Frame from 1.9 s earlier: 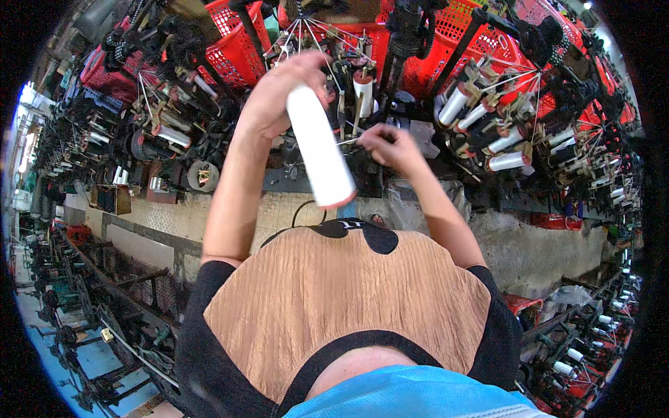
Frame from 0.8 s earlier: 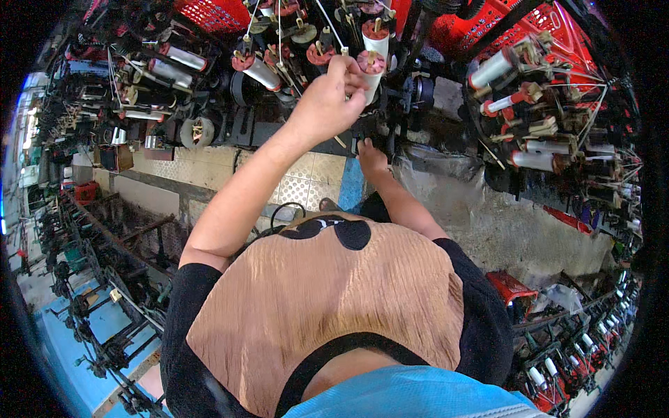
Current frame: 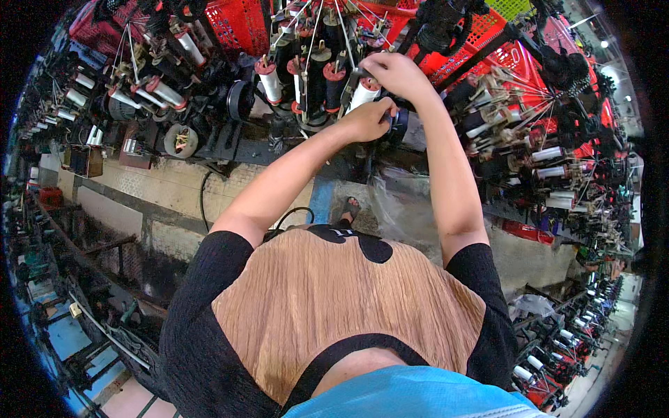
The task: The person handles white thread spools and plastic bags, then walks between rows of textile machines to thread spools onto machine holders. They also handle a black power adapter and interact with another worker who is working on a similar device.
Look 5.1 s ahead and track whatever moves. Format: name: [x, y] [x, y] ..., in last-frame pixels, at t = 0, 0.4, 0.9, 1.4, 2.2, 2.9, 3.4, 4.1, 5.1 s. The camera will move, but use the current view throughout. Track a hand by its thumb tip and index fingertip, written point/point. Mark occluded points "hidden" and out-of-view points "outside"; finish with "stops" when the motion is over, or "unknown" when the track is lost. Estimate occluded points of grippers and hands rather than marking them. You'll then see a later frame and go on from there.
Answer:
dark thread spool with red ends: hidden hidden hidden hidden hidden [255, 311] [256, 306] [279, 326] [405, 274]
small black thread snips: [362, 72] hidden hidden hidden hidden hidden hidden [386, 269] [459, 246]
left hand: [385, 124]/[391, 114] [266, 182]/[267, 177] [244, 193]/[245, 190] [207, 230]/[206, 228] [301, 324]/[302, 326] [277, 314]/[268, 322] [264, 294]/[271, 299] [282, 317]/[274, 306] [432, 244]/[438, 231]
right hand: [367, 59]/[370, 59] [421, 171]/[417, 168] [404, 180]/[403, 173] [371, 159]/[368, 162] [395, 173]/[393, 179] [412, 240]/[412, 247] [420, 248]/[420, 254] [377, 254]/[376, 258] [452, 252]/[453, 245]

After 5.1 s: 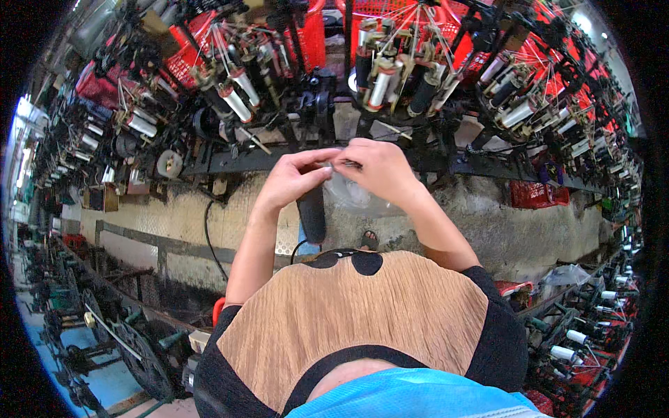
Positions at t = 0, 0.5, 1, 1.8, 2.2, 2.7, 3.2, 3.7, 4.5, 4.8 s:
dark thread spool with red ends: [311, 212] [314, 185] [320, 176] [334, 173] [339, 171] [388, 162] [161, 209] [134, 338] [164, 299] [166, 311]
small black thread snips: [350, 164] hidden hidden hidden hidden hidden [400, 208] hidden hidden hidden
left hand: [324, 171]/[330, 160] [323, 134]/[324, 137] [325, 127]/[324, 135] [340, 124]/[340, 123] [347, 120]/[348, 118] [394, 111]/[397, 117] [132, 183]/[141, 187] [118, 339]/[123, 337] [140, 268]/[144, 268] [140, 280]/[146, 279]
right hand: [341, 171]/[344, 165] [435, 121]/[458, 123] [432, 120]/[460, 123] [432, 121]/[458, 122] [424, 117]/[425, 105] [427, 207]/[425, 200] [397, 209]/[392, 207] [387, 113]/[379, 112] [416, 219]/[418, 220] [406, 112]/[403, 113]

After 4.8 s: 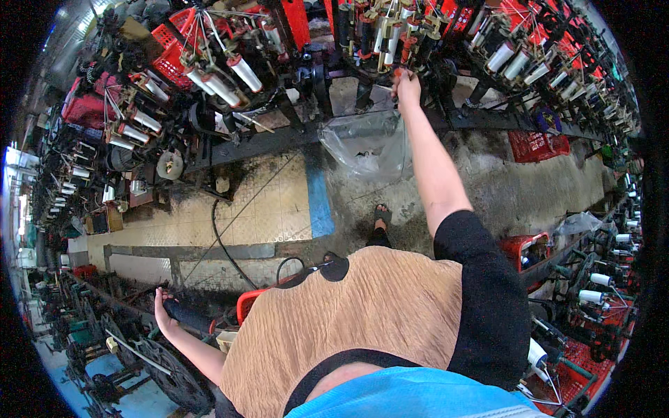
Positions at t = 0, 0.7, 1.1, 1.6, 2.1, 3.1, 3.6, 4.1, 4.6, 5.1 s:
dark thread spool with red ends: [188, 317] [308, 174] [334, 198] [348, 195] [371, 175] [354, 181] [378, 137] [350, 175] [349, 120] [343, 113]
small black thread snips: hidden hidden hidden [404, 124] [403, 155] [396, 127] [403, 154] [396, 143] [389, 133] [393, 136]
left hand: [157, 289]/[163, 286] [289, 108]/[306, 112] [366, 150]/[367, 140] [365, 133]/[365, 128] [368, 115]/[367, 112] [369, 133]/[365, 132] [366, 133]/[342, 103] [327, 141]/[325, 125] [346, 123]/[328, 111] [322, 124]/[312, 113]
right hand: [404, 71]/[401, 73] [404, 228]/[404, 224] [423, 173]/[417, 150] [389, 123]/[390, 116] [385, 151]/[385, 144] [389, 115]/[390, 114] [382, 130]/[380, 137] [394, 116]/[391, 118] [373, 135]/[368, 137] [375, 135]/[370, 138]

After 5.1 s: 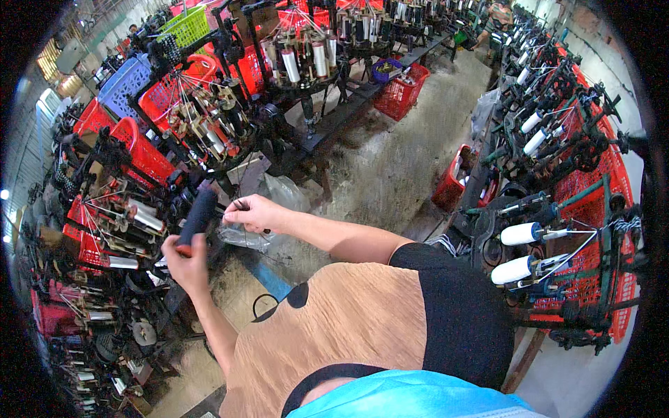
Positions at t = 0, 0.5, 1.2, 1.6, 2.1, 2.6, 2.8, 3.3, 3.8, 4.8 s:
dark thread spool with red ends: [197, 219] [185, 226] [165, 236] [193, 278] [174, 299] [171, 293] [151, 297] [156, 265] [191, 160] [210, 87]
near-empty red bobbin: [223, 138] [223, 138] [223, 138] [223, 138] [223, 138] [223, 138] [223, 138] [223, 138] [223, 138] [190, 146]
small black thread snips: [241, 206] [251, 206] [240, 216] [225, 230] [200, 245] [190, 249] [174, 244] [170, 223] [222, 133] [166, 154]
left hand: [188, 237]/[181, 234] [188, 238]/[177, 236] [171, 248]/[159, 245] [172, 265]/[159, 265] [153, 289]/[143, 289] [148, 286]/[138, 281] [139, 284]/[132, 282] [128, 256]/[125, 257] [176, 158]/[171, 164] [165, 151]/[158, 160]
right hand: [228, 215]/[229, 219] [231, 209]/[231, 212] [217, 217]/[218, 222] [205, 238]/[207, 240] [185, 257]/[188, 258] [173, 261]/[177, 262] [162, 262]/[165, 262] [162, 243]/[160, 241] [215, 145]/[213, 146] [206, 95]/[214, 88]

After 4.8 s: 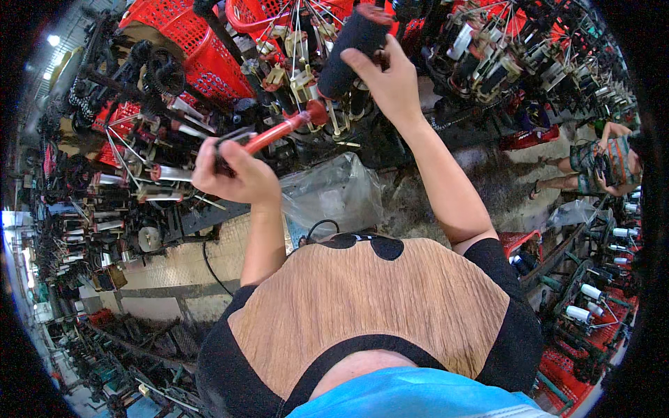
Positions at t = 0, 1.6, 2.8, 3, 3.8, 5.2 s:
dark thread spool with red ends: [353, 52] [366, 103] [366, 103] [366, 103] hidden hidden
near-empty red bobbin: [277, 131] [290, 163] [338, 185] [353, 175] [322, 146] hidden
small black thread snips: [232, 144] [367, 159] hidden hidden hidden hidden
left hand: [230, 141]/[215, 148] [337, 103]/[319, 82] [338, 167]/[334, 160] [351, 196]/[348, 186] [321, 175]/[324, 170] [515, 260]/[532, 238]
right hand: [339, 61]/[357, 47] [358, 149]/[356, 155] [408, 138]/[408, 140] [411, 135]/[408, 142] [396, 233]/[397, 235] [496, 289]/[504, 278]

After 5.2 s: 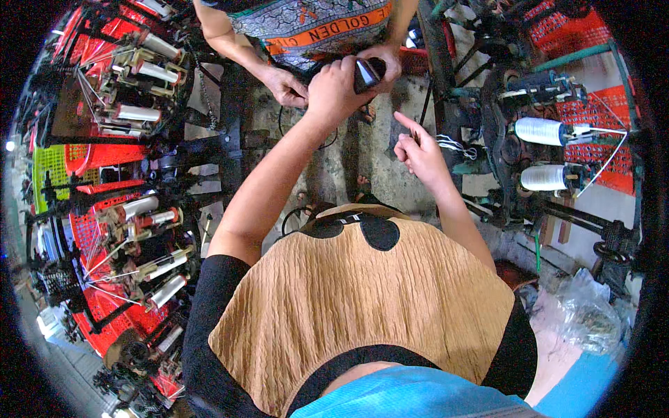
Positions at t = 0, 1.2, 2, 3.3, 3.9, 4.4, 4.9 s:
black power adapter: [366, 73] [285, 105] [277, 135] [276, 146] [275, 155] [267, 158] [261, 160]
left hand: [374, 93]/[350, 61] [265, 122]/[273, 116] [251, 158]/[267, 149] [254, 171]/[266, 161] [262, 181]/[274, 169] [261, 181]/[270, 169] [258, 184]/[268, 172]
right hand: [400, 135]/[395, 114] [365, 118]/[361, 98] [378, 97]/[369, 91] [368, 154]/[359, 139] [378, 162]/[372, 151] [381, 160]/[377, 150] [386, 163]/[384, 153]

